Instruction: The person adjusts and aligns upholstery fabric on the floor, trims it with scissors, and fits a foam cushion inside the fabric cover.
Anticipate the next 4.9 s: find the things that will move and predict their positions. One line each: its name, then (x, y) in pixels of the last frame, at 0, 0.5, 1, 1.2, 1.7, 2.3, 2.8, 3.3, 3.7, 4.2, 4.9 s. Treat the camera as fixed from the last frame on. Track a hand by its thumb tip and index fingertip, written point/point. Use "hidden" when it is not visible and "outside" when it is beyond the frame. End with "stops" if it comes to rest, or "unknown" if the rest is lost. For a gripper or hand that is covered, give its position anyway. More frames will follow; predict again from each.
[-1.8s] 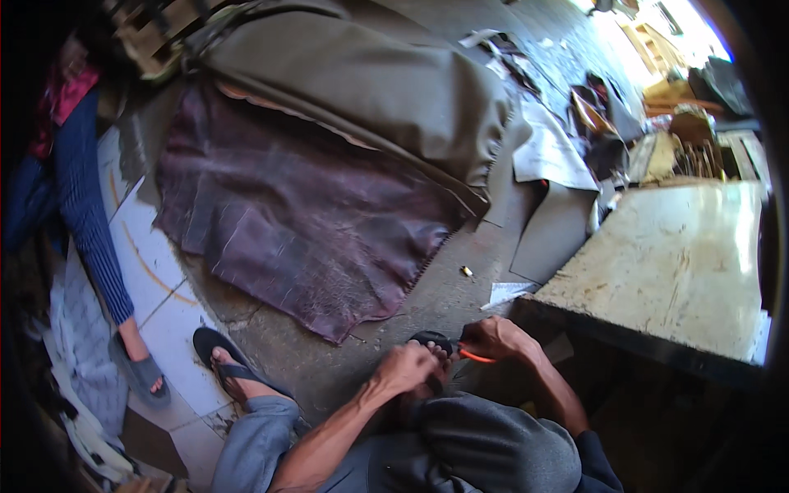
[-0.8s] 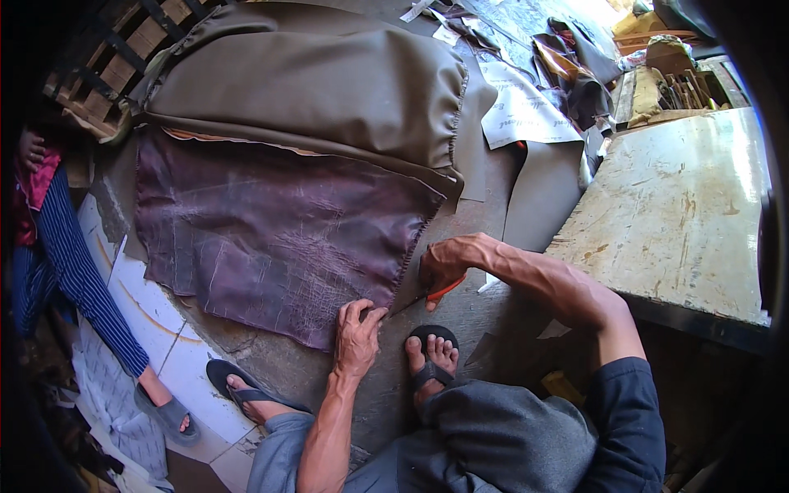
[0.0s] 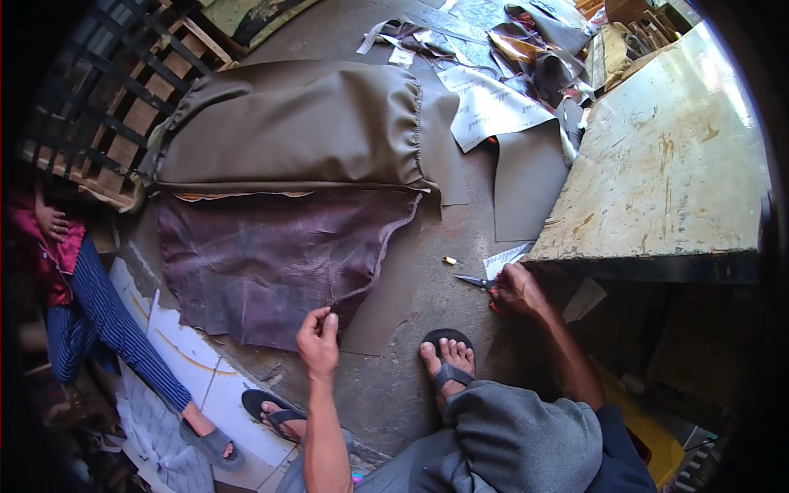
worn maroon leather piece: (281, 261) (287, 265) (360, 167) (527, 72) (490, 75) stops
small orange-handled scissors: (486, 286) (475, 285) (527, 314) (527, 314) (527, 314) (502, 289) (496, 296) stops
large orange-handled scissors: hidden hidden hidden hidden hidden (513, 138) (513, 138) (499, 148) (490, 154) (483, 276) (482, 285)
brown gathered upholstery cover: (296, 129) (296, 129) (296, 129) (296, 129) (296, 129) (296, 129) (296, 129) (296, 129) (296, 129) (296, 129) (275, 129)
brown fabric panel with white backing: (376, 314) (376, 314) (376, 314) (376, 314) (376, 314) (376, 314) (376, 314) (282, 262) (277, 264) (292, 260) (252, 255)
left hand: (337, 314)/(335, 308) (366, 334)/(367, 326) outside outside (400, 326)/(387, 297) (386, 325)/(382, 303) (394, 336)/(388, 303) (363, 357)/(356, 327) (311, 356)/(309, 329) (361, 280)/(358, 286) (397, 191)/(402, 195)
right hand: (498, 289)/(502, 276) (467, 293)/(474, 279) (510, 113)/(503, 87) (663, 101)/(652, 82) (460, 243)/(458, 237) (491, 287)/(495, 278) (487, 192)/(495, 177) (492, 144)/(494, 130) (474, 168)/(478, 172) (457, 271)/(477, 261) (488, 281)/(504, 275)

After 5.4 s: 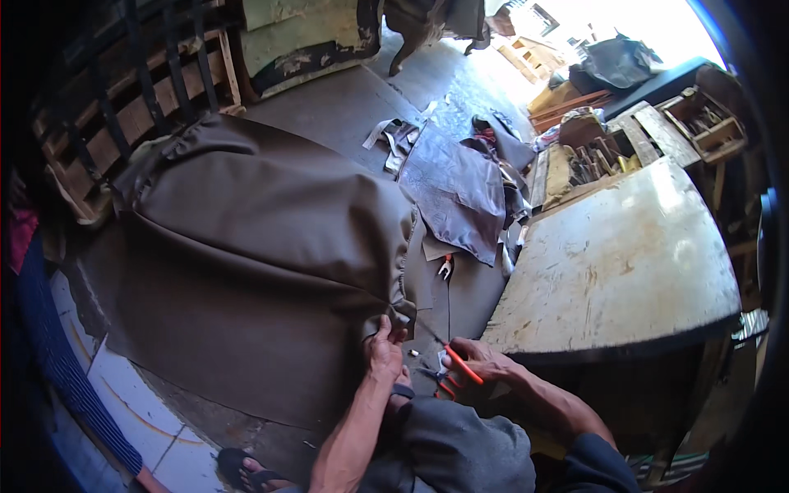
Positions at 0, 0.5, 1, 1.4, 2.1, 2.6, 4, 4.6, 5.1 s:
large orange-handled scissors: (452, 354) (446, 328) (439, 321) (441, 323) (438, 324) (437, 324) (421, 324) (412, 321) (408, 317)
brown gathered upholstery cover: (277, 207) (303, 201) (302, 204) (302, 205) (302, 205) (301, 205) (297, 206) stops
brown fabric panel with white backing: (228, 320) (246, 327) stops
left hand: (382, 312)/(386, 313) (383, 323)/(386, 325) (384, 326)/(384, 324) (381, 327)/(383, 328) (380, 328)/(380, 327) (382, 331)/(379, 328) (384, 337)/(377, 331) (383, 339)/(378, 337) (384, 341)/(379, 338)
right hand: (443, 354)/(454, 356) (446, 351)/(449, 354) (438, 344)/(439, 342) (438, 345)/(440, 342) (435, 346)/(437, 345) (432, 346)/(435, 344) (416, 342)/(422, 345) (409, 337)/(418, 341) (406, 334)/(408, 337)

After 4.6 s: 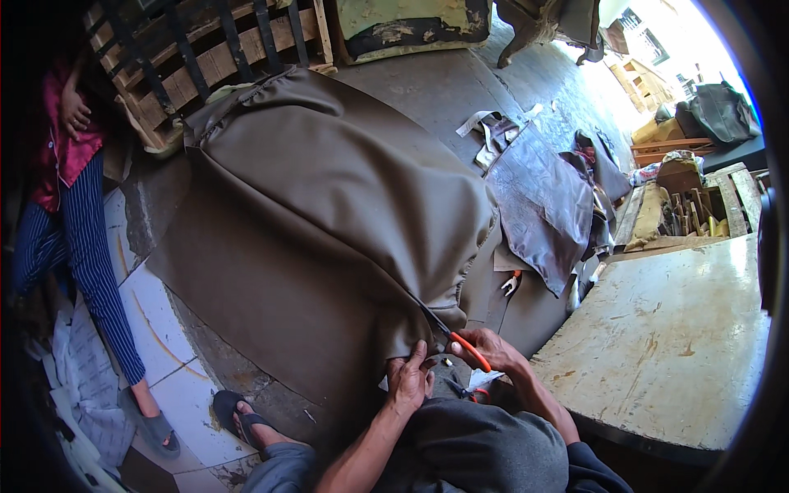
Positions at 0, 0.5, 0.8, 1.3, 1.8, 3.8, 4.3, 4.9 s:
large orange-handled scissors: (452, 335) (451, 330) (445, 326) (433, 321) (431, 316) (411, 297) (405, 294) (399, 290)
brown gathered upholstery cover: (355, 176) (356, 173) (351, 174) (345, 173) (347, 171) (341, 170) stops
left hand: (423, 338)/(419, 333) (423, 340)/(420, 335) (421, 343)/(418, 336) (421, 345)/(418, 335) (421, 349)/(420, 340) (419, 357)/(419, 349) (416, 359)/(418, 354) (417, 360)/(419, 358)
right hand: (449, 345)/(458, 351) (447, 342)/(449, 344) (442, 339)/(445, 340) (433, 330)/(437, 334) (428, 325)/(430, 330) (408, 305)/(406, 307) (401, 300)/(404, 307) (394, 297)/(400, 303)

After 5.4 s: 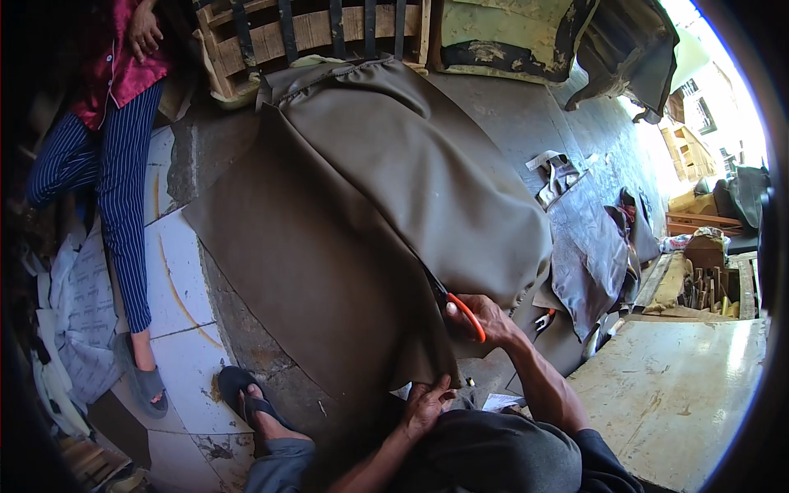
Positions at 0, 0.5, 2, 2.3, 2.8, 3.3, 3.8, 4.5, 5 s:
large orange-handled scissors: (449, 297) (441, 289) (429, 271) (426, 266) (419, 260) (414, 254) (409, 245) (400, 237) (395, 230)
left hand: (443, 375)/(445, 371) (441, 378)/(444, 375) (440, 381)/(444, 387) (438, 380)/(444, 389) (440, 381)/(443, 390) (439, 380)/(442, 395) (439, 382)/(443, 396) (442, 380)/(448, 403) (443, 380)/(449, 403)
right hand: (447, 303)/(443, 309) (439, 296)/(437, 303) (426, 274)/(421, 283) (422, 270)/(420, 283) (416, 265)/(418, 283) (410, 257)/(413, 277) (404, 247)/(409, 271) (394, 239)/(400, 262) (389, 230)/(397, 256)

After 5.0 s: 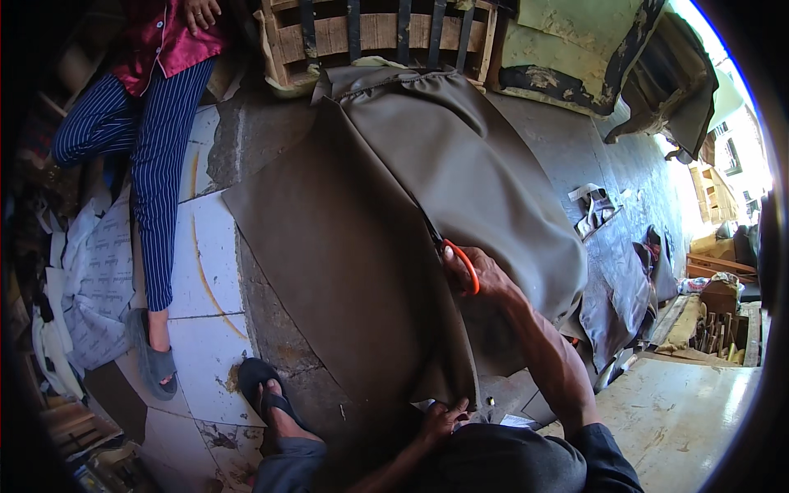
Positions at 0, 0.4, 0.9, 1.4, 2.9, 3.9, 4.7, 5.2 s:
large orange-handled scissors: (446, 245) (440, 237) (436, 228) (432, 217) (417, 197) (402, 177) (395, 164) (387, 155)
brown gathered upholstery cover: (457, 181) (458, 184) (460, 182) (462, 178) (462, 175) (468, 172) (465, 167) (460, 166)
left hand: (465, 396)/(466, 419) (464, 397)/(466, 417) (463, 397)/(468, 417) (464, 397)/(468, 418) (466, 409)/(470, 412) (462, 399)/(467, 414) (283, 390)/(306, 382) (263, 388)/(284, 377)
right hand: (443, 245)/(443, 270) (438, 238)/(439, 266) (433, 227)/(435, 257) (430, 215)/(427, 241) (411, 188)/(408, 213) (395, 165)/(400, 198) (388, 149)/(395, 188) (382, 142)/(390, 180)

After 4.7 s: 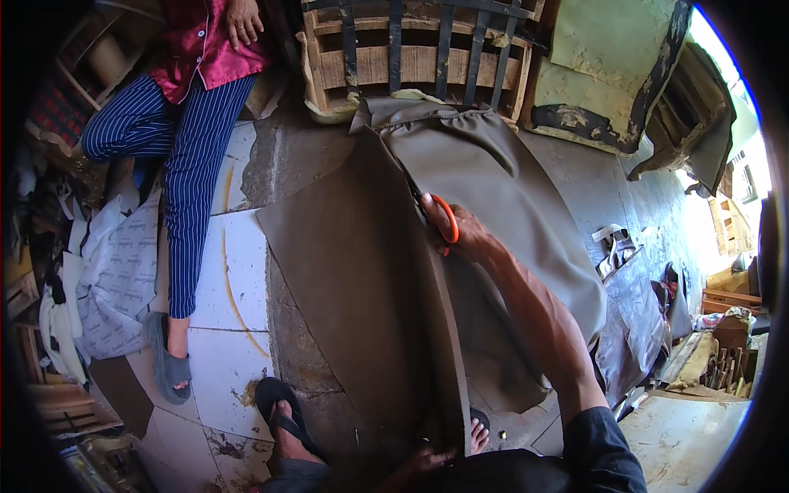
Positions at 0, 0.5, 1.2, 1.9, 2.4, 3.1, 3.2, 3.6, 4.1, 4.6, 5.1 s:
large orange-handled scissors: (430, 203) (422, 194) (413, 185) (405, 177) (402, 172) (398, 167) (399, 164) (397, 165) (408, 188) (498, 422) (534, 453)
brown gathered upholstery cover: (496, 210) (491, 208) (490, 207) (486, 207) (486, 207) (486, 207) (487, 207) (487, 207) (489, 227) stops
brown fabric panel with white backing: (369, 286) (366, 286) (366, 285) (365, 286) (365, 285) (366, 283) (366, 283) (365, 283) (363, 294) (228, 234) (247, 236)
left hand: (300, 411)/(323, 405) (280, 407)/(301, 398) (279, 407)/(299, 398) (278, 406)/(298, 397) (279, 404)/(298, 395) (278, 403)/(297, 393) (278, 403)/(297, 393) (276, 402)/(294, 392) (276, 403)/(295, 391) (267, 290)/(241, 269) (399, 262)/(388, 267)
right hand: (425, 189)/(428, 226) (419, 182)/(423, 218) (410, 173)/(418, 211) (405, 164)/(412, 203) (402, 163)/(408, 197) (397, 159)/(397, 188) (399, 155)/(396, 184) (397, 155)/(394, 185) (398, 180)/(400, 202) (494, 430)/(499, 418) (550, 318)/(569, 291)

